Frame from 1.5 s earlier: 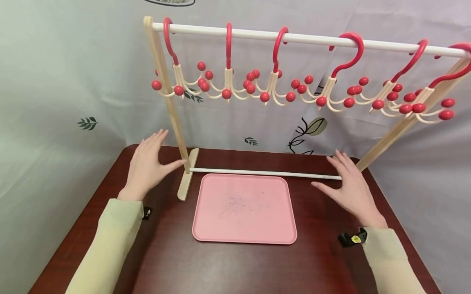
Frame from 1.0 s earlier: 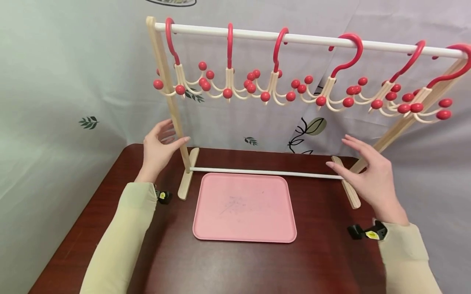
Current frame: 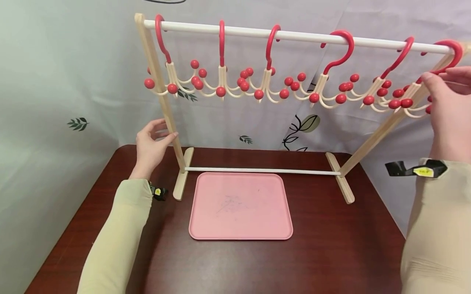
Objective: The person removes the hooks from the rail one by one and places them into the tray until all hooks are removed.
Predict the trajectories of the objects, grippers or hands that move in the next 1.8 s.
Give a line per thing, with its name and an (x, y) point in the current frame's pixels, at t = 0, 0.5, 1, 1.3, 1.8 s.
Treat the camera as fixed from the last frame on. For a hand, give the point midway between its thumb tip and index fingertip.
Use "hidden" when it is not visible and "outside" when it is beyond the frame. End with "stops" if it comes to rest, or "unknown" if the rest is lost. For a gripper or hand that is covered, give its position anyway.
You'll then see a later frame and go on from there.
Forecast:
right hand: (442, 67) (448, 67) (440, 64) (440, 60) (455, 54)

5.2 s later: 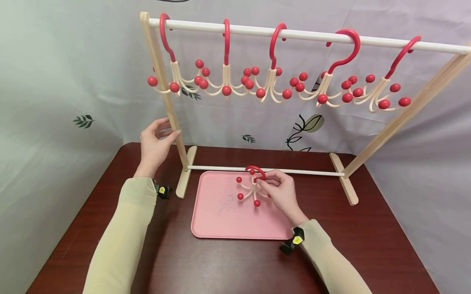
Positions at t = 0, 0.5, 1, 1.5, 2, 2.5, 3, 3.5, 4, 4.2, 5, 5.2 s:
red and cream multi-prong hook: (254, 185) (225, 183) (216, 181) stops
right hand: (258, 180) (227, 179) (216, 175) (215, 174) (229, 175) (247, 178) (278, 167) (332, 133) (413, 72) (418, 59) (406, 55) (412, 55)

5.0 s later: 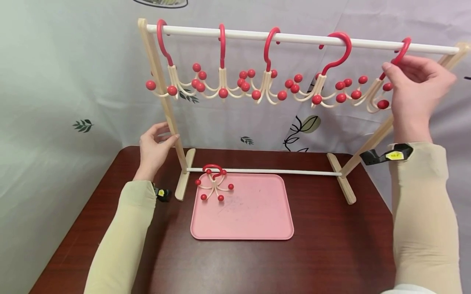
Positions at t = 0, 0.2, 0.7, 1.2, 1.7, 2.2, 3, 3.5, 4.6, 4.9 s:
red and cream multi-prong hook: (378, 84) (380, 84) (386, 80) (402, 77) (386, 104) (349, 133) (289, 169) (262, 184) (243, 183) (243, 183)
right hand: (395, 57) (401, 56) (415, 50) (442, 48) (418, 82) (369, 118) (297, 157) (265, 174) (247, 175) (247, 175)

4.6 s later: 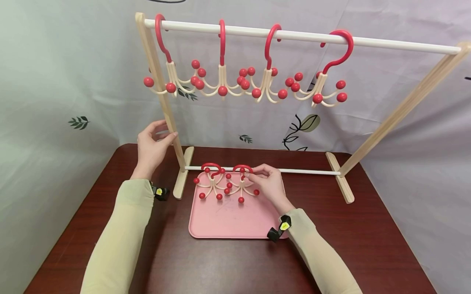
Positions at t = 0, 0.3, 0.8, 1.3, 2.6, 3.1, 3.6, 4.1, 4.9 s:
red and cream multi-prong hook: (322, 78) (322, 78) (322, 78) (322, 78) (322, 78) (322, 78) (322, 78) (323, 78) (338, 69)
right hand: (245, 174) (246, 174) (245, 175) (245, 175) (279, 142) (342, 93) (344, 54) (342, 51) (366, 40)

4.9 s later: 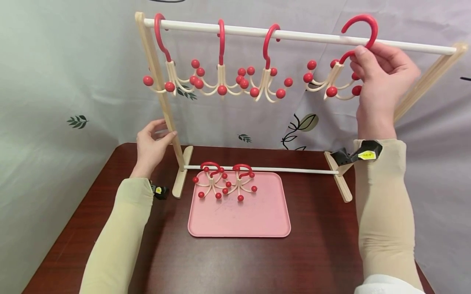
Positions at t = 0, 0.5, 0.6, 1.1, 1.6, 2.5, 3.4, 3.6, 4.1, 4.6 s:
red and cream multi-prong hook: (336, 69) (326, 98) (321, 107) (298, 142) (278, 172) (267, 185) stops
right hand: (363, 40) (351, 76) (342, 87) (311, 132) (288, 166) (276, 180) (276, 177) (275, 176) (275, 175) (284, 154)

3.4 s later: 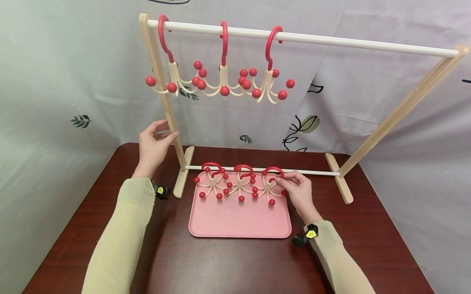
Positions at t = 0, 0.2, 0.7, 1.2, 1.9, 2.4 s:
right hand: (277, 178) (276, 177) (276, 175) (286, 155) (302, 88) (289, 51)

